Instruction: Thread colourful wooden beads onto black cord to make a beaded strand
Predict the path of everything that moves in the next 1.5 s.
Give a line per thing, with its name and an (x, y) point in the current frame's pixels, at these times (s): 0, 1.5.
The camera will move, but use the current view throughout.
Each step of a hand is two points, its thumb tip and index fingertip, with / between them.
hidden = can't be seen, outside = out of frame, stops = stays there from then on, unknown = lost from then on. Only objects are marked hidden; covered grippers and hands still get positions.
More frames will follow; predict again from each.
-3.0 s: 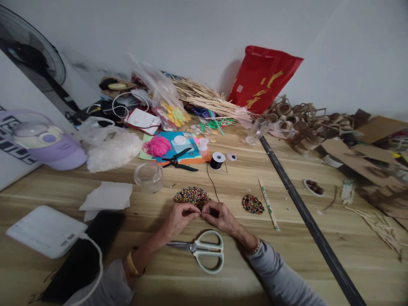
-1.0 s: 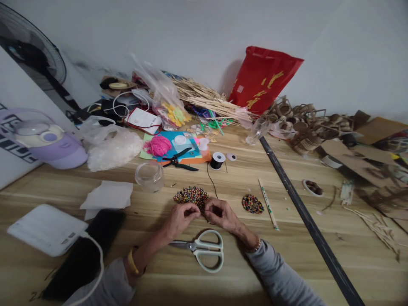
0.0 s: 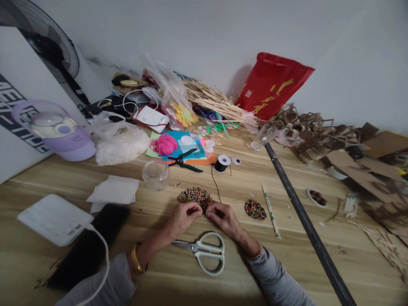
right hand: (207, 213)/(208, 216) (219, 200)/(220, 203)

